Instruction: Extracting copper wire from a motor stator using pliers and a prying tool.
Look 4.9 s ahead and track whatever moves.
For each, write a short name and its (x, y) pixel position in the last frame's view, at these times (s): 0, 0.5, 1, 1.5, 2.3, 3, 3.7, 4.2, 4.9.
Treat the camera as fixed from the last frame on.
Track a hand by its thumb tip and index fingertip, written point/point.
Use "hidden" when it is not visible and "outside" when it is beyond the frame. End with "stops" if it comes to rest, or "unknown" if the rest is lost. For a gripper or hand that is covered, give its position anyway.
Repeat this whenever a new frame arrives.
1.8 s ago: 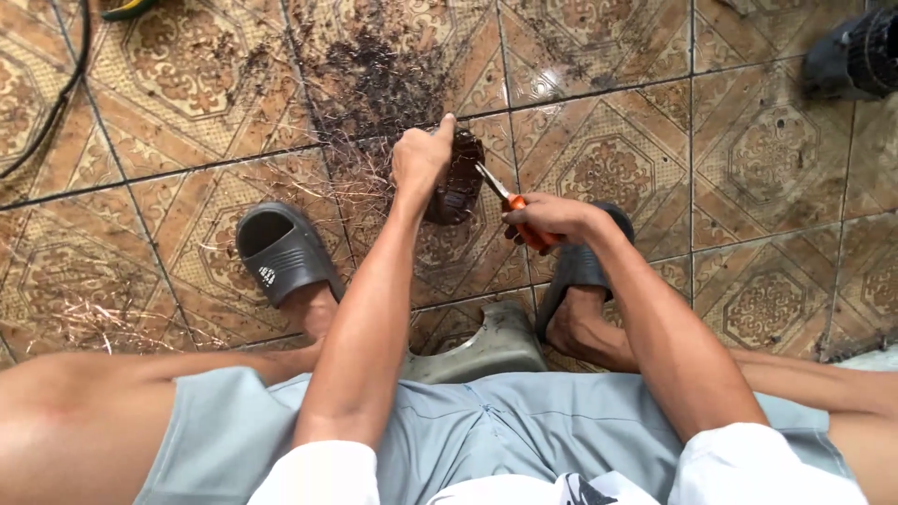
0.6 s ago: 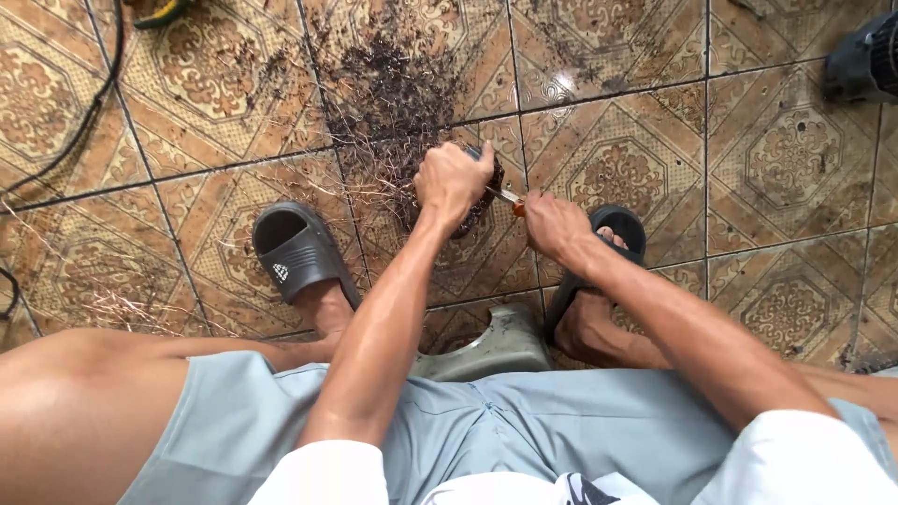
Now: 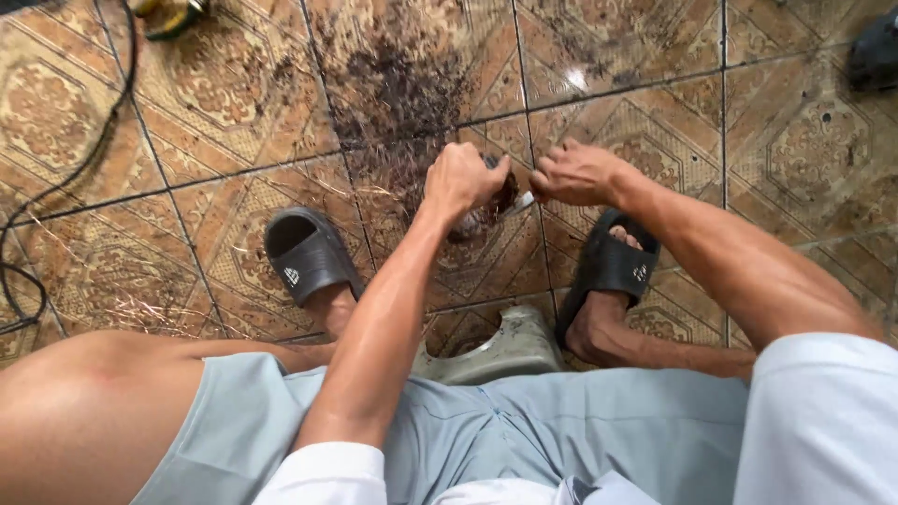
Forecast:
dark motor stator with copper windings: (484, 199) (486, 191) (468, 174) (461, 190) (470, 182) (472, 173) (470, 175) (462, 183) (474, 175)
orange-handled long-nose pliers: (530, 198) (531, 219) (516, 161) (578, 200) (514, 217) (507, 195) (490, 199) (494, 191) (518, 178)
left hand: (503, 150)/(477, 177) (499, 151)/(480, 178) (482, 129)/(458, 156) (479, 143)/(450, 161) (466, 123)/(456, 143) (480, 127)/(467, 151) (477, 122)/(463, 152) (474, 127)/(457, 149) (483, 128)/(472, 154)
right hand: (545, 181)/(552, 163) (548, 234)/(545, 213) (534, 154)/(532, 139) (578, 216)/(583, 216) (511, 213)/(505, 222) (498, 203)/(504, 209) (486, 204)/(488, 217) (513, 191)/(514, 181) (518, 200)/(535, 205)

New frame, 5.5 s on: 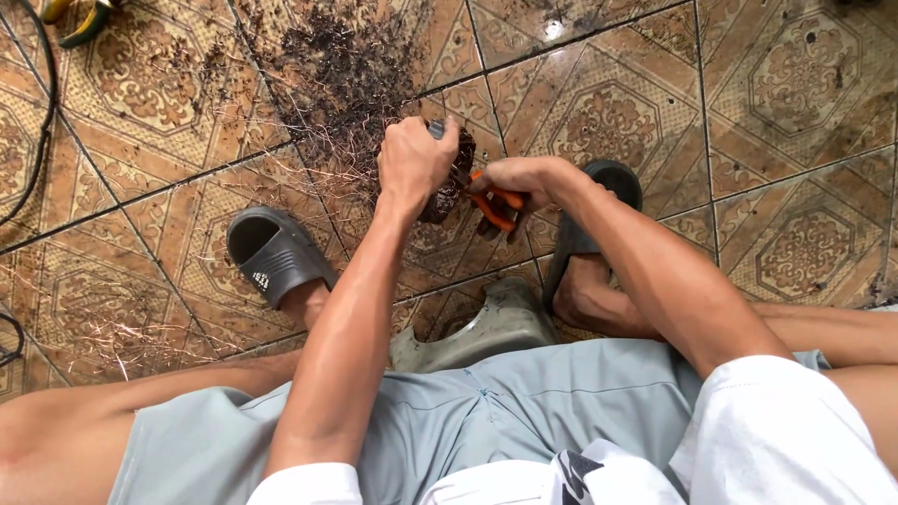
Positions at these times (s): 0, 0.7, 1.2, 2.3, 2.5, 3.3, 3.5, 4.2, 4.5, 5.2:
orange-handled long-nose pliers: (487, 195) (486, 203) (483, 203) (508, 189) (502, 198) (483, 229) (492, 241) (507, 224) (488, 222) (471, 224)
left hand: (449, 127)/(440, 157) (444, 122)/(438, 150) (443, 127)/(442, 155) (464, 131)/(437, 147) (486, 145)/(441, 148) (446, 133)/(427, 159) (446, 128)/(423, 157) (447, 125)/(432, 150) (446, 128)/(433, 152) (461, 139)/(430, 156)
right hand: (471, 189)/(481, 208) (476, 187)/(490, 205) (468, 182)/(476, 201) (519, 208)/(524, 204) (457, 235)/(458, 243) (482, 249)/(495, 229) (489, 264)/(500, 231) (502, 223)/(496, 213) (486, 218)/(479, 214) (464, 209)/(463, 224)

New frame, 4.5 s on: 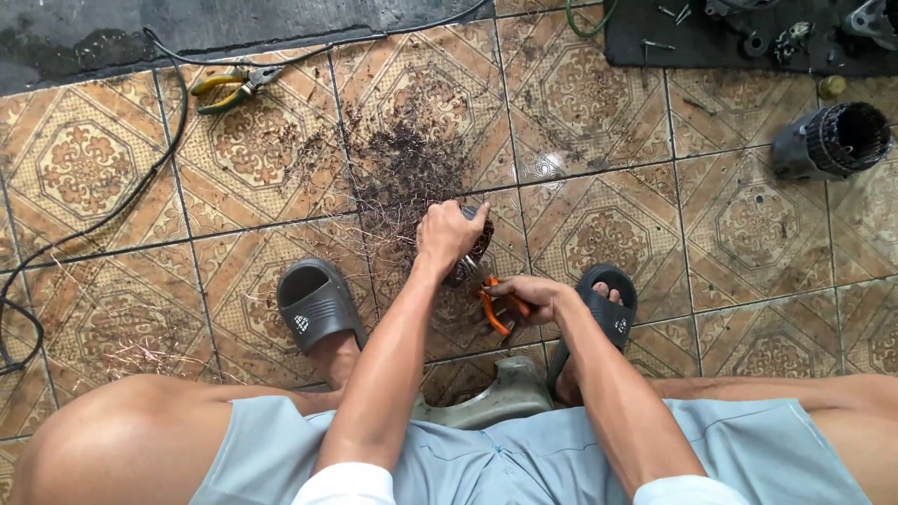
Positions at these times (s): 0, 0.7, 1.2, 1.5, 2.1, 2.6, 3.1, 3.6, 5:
orange-handled long-nose pliers: (492, 292) (477, 291) (498, 289) (524, 285) (538, 272) (515, 286) (519, 284) (506, 280) (516, 272)
left hand: (485, 208)/(467, 225) (495, 219)/(463, 227) (501, 236)/(466, 235) (506, 242)/(472, 242) (497, 224)/(471, 228) (496, 224)/(469, 228) (494, 219)/(469, 226) stops
right hand: (492, 288)/(484, 284) (473, 277)/(470, 290) (507, 303)/(509, 302) (539, 297)/(542, 301) (530, 290)/(540, 296) (511, 292)/(514, 291) (511, 297)/(523, 303) (492, 283)/(499, 291) (503, 281)/(512, 284)

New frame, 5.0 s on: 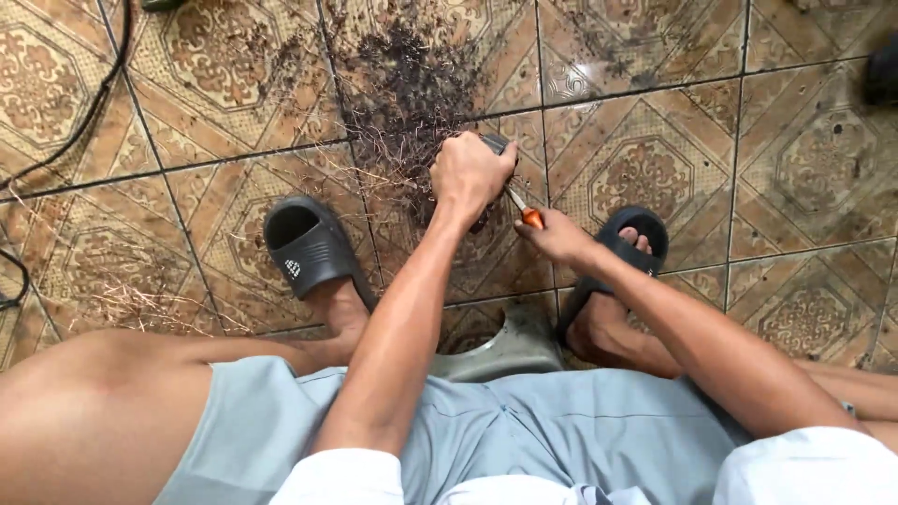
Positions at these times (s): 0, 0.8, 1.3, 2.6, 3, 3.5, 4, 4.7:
dark motor stator with copper windings: (483, 175) (484, 191) (485, 192) (476, 157) stops
orange-handled long-nose pliers: (532, 217) (538, 189) (537, 203) (544, 184) (540, 227) (515, 218) (509, 221) (529, 219)
left hand: (514, 151)/(483, 168) (504, 146)/(482, 174) (506, 159)/(479, 177) (496, 124)/(470, 151) (490, 143)/(469, 156) (498, 146)/(470, 153) (498, 143)/(473, 154) (500, 137)/(472, 147)
right hand: (517, 227)/(526, 231) (568, 186)/(564, 172) (541, 202)/(546, 181) (545, 203)/(551, 183) (533, 237)/(528, 235) (511, 233)/(511, 228) (514, 243)/(521, 231) (531, 230)/(523, 217)

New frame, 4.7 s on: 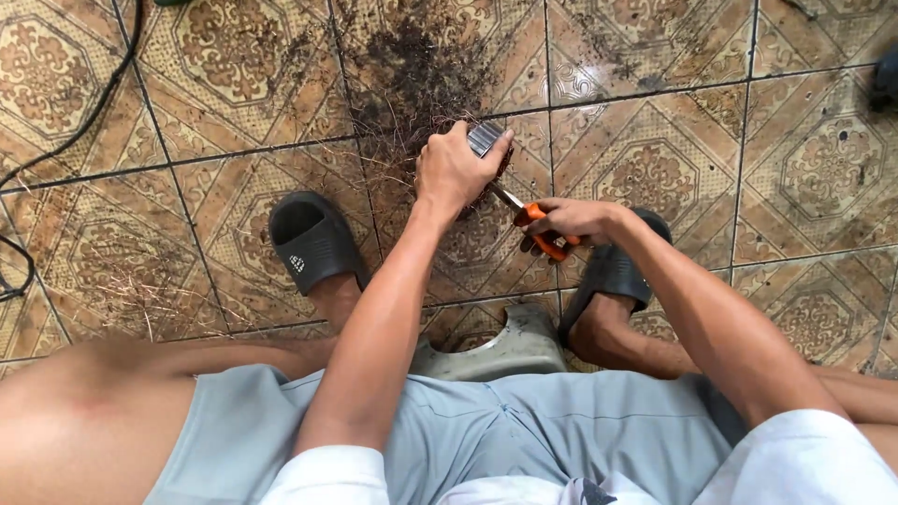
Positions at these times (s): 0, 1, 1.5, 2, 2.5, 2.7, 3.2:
orange-handled long-nose pliers: (532, 217) (532, 209) (527, 208) (524, 193) (529, 230) (532, 227) (518, 224)
left hand: (504, 135)/(475, 143) (506, 134)/(478, 143) (505, 146)/(477, 155) (509, 144)/(481, 149) (501, 156)/(476, 160) (497, 151)/(471, 159) (499, 147)/(476, 154)
right hand: (533, 228)/(526, 215) (521, 220)/(522, 218) (535, 225)/(531, 198) (533, 219)/(539, 209) (515, 243)/(522, 240) (523, 241)/(525, 236) (511, 232)/(510, 229)

